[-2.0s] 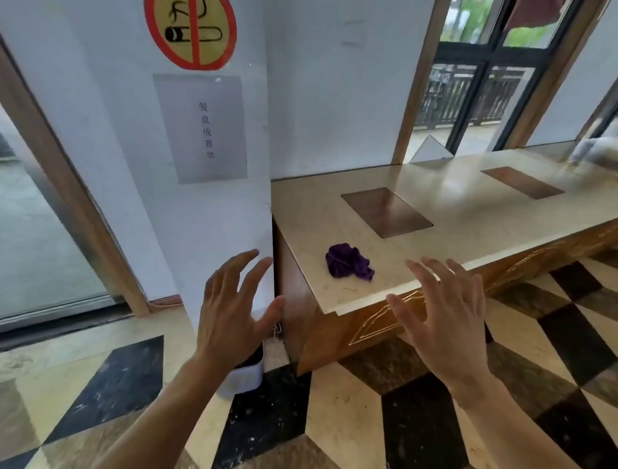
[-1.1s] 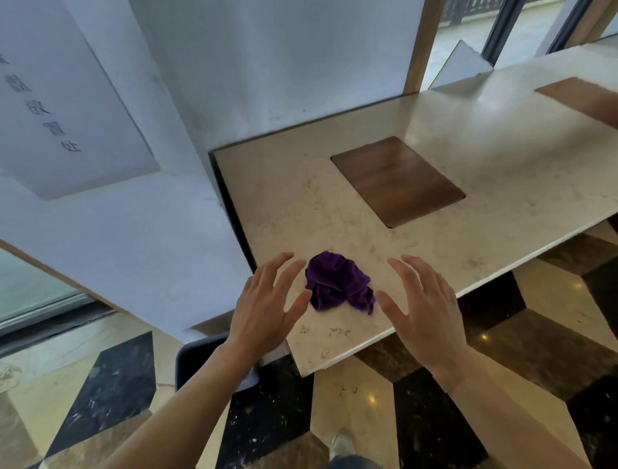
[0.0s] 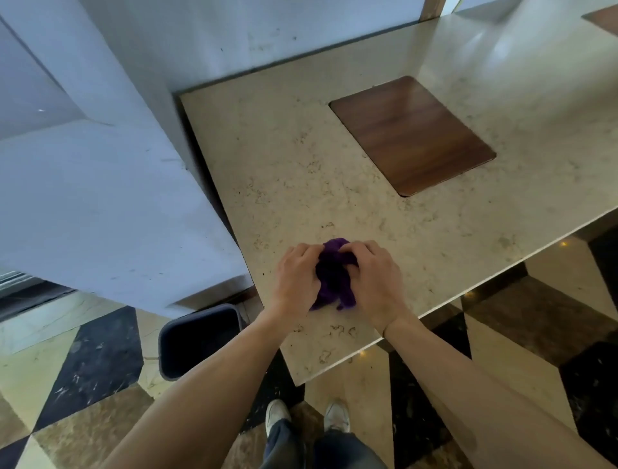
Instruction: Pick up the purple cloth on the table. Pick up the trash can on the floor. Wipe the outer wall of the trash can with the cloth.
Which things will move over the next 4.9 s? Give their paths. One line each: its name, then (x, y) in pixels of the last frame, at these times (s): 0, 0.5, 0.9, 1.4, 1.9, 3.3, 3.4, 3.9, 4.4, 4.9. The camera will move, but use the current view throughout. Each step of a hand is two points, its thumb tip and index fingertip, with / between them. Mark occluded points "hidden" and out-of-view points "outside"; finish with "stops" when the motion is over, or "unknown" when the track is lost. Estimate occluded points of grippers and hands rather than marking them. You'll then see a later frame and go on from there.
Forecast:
purple cloth: (335, 272) (179, 291) outside outside (182, 383) (231, 387) (232, 387) (237, 392) (185, 410) (203, 398)
gray plastic trash can: (200, 340) (200, 340) (200, 340) (200, 340) (200, 340) (208, 351) (208, 352) (213, 388) (216, 403) (205, 409)
left hand: (312, 262)/(323, 249) (123, 300)/(134, 272) outside outside (171, 389)/(170, 379) (193, 377)/(194, 369) (196, 377)/(195, 373) (180, 390)/(181, 394) (178, 412)/(186, 407) (190, 417)/(188, 399)
right hand: (350, 260)/(341, 248) (198, 289)/(189, 264) outside outside (192, 383)/(189, 372) (228, 397)/(228, 382) (229, 397)/(230, 383) (230, 401)/(235, 385) (179, 422)/(183, 402) (201, 409)/(207, 392)

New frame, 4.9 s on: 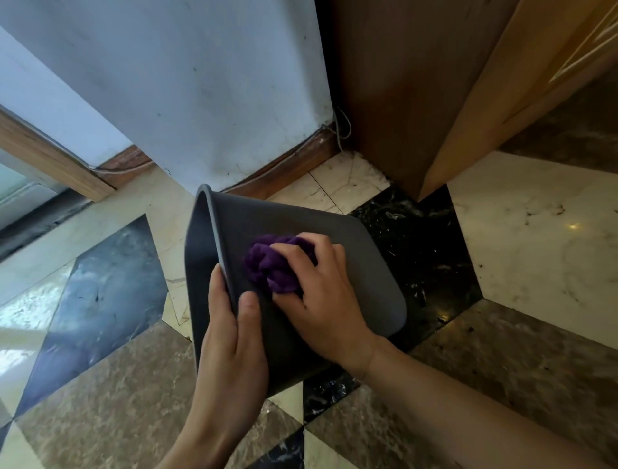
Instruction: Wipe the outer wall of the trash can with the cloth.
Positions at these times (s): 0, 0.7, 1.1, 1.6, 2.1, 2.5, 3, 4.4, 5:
purple cloth: (274, 264) (373, 240) (317, 271) (335, 271) (374, 246) (292, 227) (299, 262) (351, 216) (284, 255)
gray plastic trash can: (285, 300) (293, 288) (285, 287) (276, 291) (284, 292) (279, 292) (271, 301) (280, 295) (271, 304)
left hand: (246, 289)/(233, 249) (261, 283)/(246, 244) (259, 280)/(254, 240) (227, 292)/(229, 254) (231, 290)/(230, 252) (238, 289)/(243, 250) (204, 311)/(198, 274) (224, 300)/(211, 260) (222, 312)/(212, 271)
right hand: (275, 283)/(280, 247) (372, 248)/(382, 231) (309, 281)/(314, 253) (331, 286)/(341, 255) (372, 253)/(385, 238) (285, 230)/(294, 212) (297, 277)/(302, 251) (339, 217)/(348, 207) (275, 259)/(281, 235)

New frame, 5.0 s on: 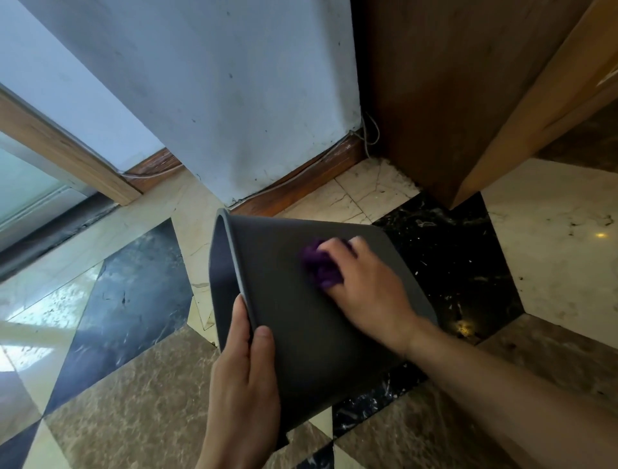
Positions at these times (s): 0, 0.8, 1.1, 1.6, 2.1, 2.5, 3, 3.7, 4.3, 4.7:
purple cloth: (322, 264) (310, 270) (403, 237) (459, 286) (456, 267) (463, 274) (475, 280) (393, 227) (380, 226) (434, 238)
gray plastic trash can: (307, 314) (314, 315) (334, 301) (329, 283) (341, 261) (365, 263) (360, 257) (341, 291) (347, 256) (349, 266)
left hand: (265, 324)/(254, 280) (270, 318)/(268, 274) (282, 304)/(271, 260) (263, 212)/(271, 226) (347, 120)/(310, 154) (390, 118)/(372, 137) (331, 175)/(322, 191) (317, 218)/(335, 241) (275, 218)/(287, 233) (258, 217)/(280, 246)
right hand: (314, 268)/(319, 244) (310, 279)/(309, 254) (401, 246)/(405, 230) (452, 290)/(459, 273) (448, 271)/(452, 253) (458, 271)/(460, 255) (466, 279)/(469, 261) (392, 239)/(397, 202) (373, 248)/(389, 225) (429, 250)/(443, 237)

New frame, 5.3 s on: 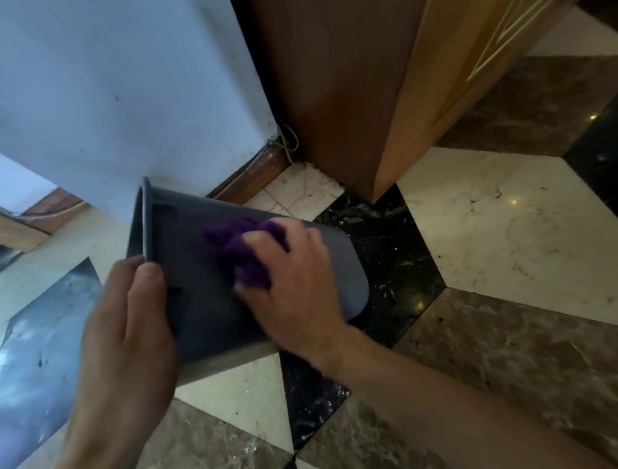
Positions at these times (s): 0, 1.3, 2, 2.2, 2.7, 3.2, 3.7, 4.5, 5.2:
purple cloth: (241, 250) (365, 261) (357, 298) (323, 286) (208, 243) (338, 237) (219, 274) (181, 201) (295, 199)
gray plastic trash can: (227, 290) (237, 269) (244, 284) (236, 284) (255, 256) (238, 264) (238, 261) (219, 281) (218, 267)
left hand: (142, 266)/(175, 274) (156, 142)/(149, 182) (169, 279)/(181, 287) (179, 288)/(193, 281) (191, 285)/(213, 273) (183, 282)/(203, 271) (175, 299)/(199, 284) (172, 302)/(199, 283) (189, 294)/(206, 278)
right hand: (233, 275)/(247, 242) (369, 260)/(366, 253) (358, 298)/(355, 292) (321, 288)/(322, 284) (220, 255)/(229, 235) (336, 246)/(350, 240) (221, 290)/(236, 260) (177, 223)/(190, 201) (292, 205)/(300, 196)

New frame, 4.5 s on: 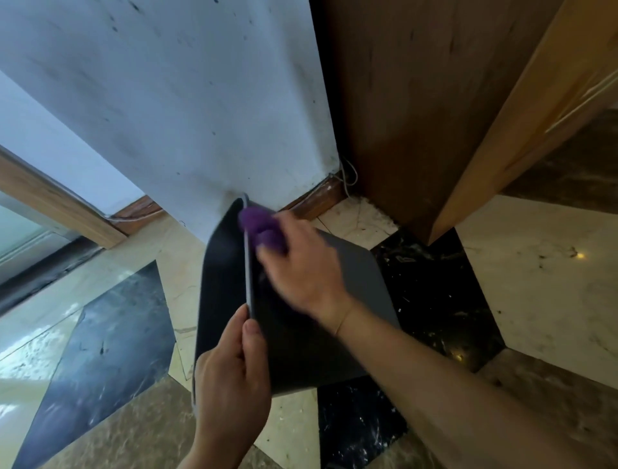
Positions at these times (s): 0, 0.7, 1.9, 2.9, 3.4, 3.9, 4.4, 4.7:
purple cloth: (262, 229) (354, 233) (382, 271) (418, 296) (314, 265) (315, 264) (390, 244) (311, 258)
gray plastic trash can: (290, 309) (290, 296) (288, 299) (294, 308) (290, 338) (303, 318) (301, 327) (293, 325)
left hand: (250, 325)/(270, 308) (264, 319)/(275, 304) (272, 161)/(258, 188) (215, 259)/(228, 273) (244, 303)/(266, 299) (237, 325)/(264, 297) (222, 340)/(241, 315) (250, 339)/(264, 311)
right hand: (257, 249)/(268, 230) (351, 239)/(358, 231) (372, 278)/(388, 272) (408, 303)/(417, 292) (298, 286)/(310, 254) (315, 273)/(324, 255) (390, 249)/(398, 245) (306, 265)/(315, 250)

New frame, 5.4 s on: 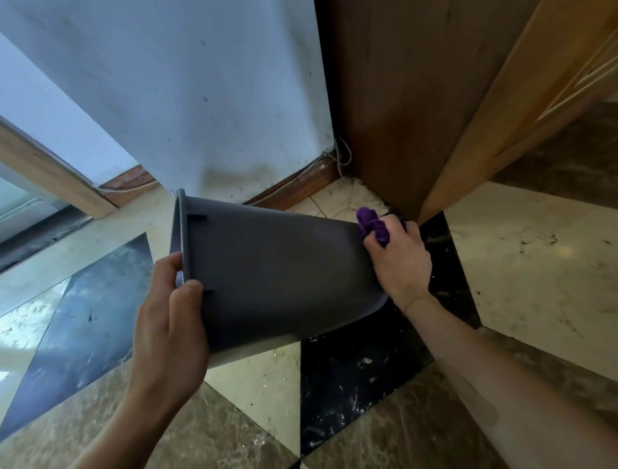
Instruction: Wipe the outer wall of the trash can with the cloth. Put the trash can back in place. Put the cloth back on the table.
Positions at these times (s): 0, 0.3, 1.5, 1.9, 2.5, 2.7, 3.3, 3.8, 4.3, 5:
purple cloth: (374, 226) (272, 218) (392, 271) (364, 311) (400, 226) (410, 202) (376, 195) (386, 197) hidden hidden
gray plastic trash can: (273, 276) (256, 289) (259, 303) (248, 312) (282, 265) (286, 243) (278, 211) (261, 200) stops
left hand: (186, 287)/(204, 266) (200, 294)/(218, 281) (189, 200)/(187, 227) (205, 216)/(195, 236) (220, 218)/(226, 228) (225, 214)/(234, 217) (237, 239)/(243, 231) (235, 234)/(231, 221) unknown
right hand: (368, 234)/(376, 228) (265, 225)/(277, 214) (390, 276)/(389, 270) (363, 314)/(362, 309) (375, 164)/(381, 190) (371, 162)/(378, 169) (356, 161)/(361, 161) (378, 144)/(389, 151) unknown

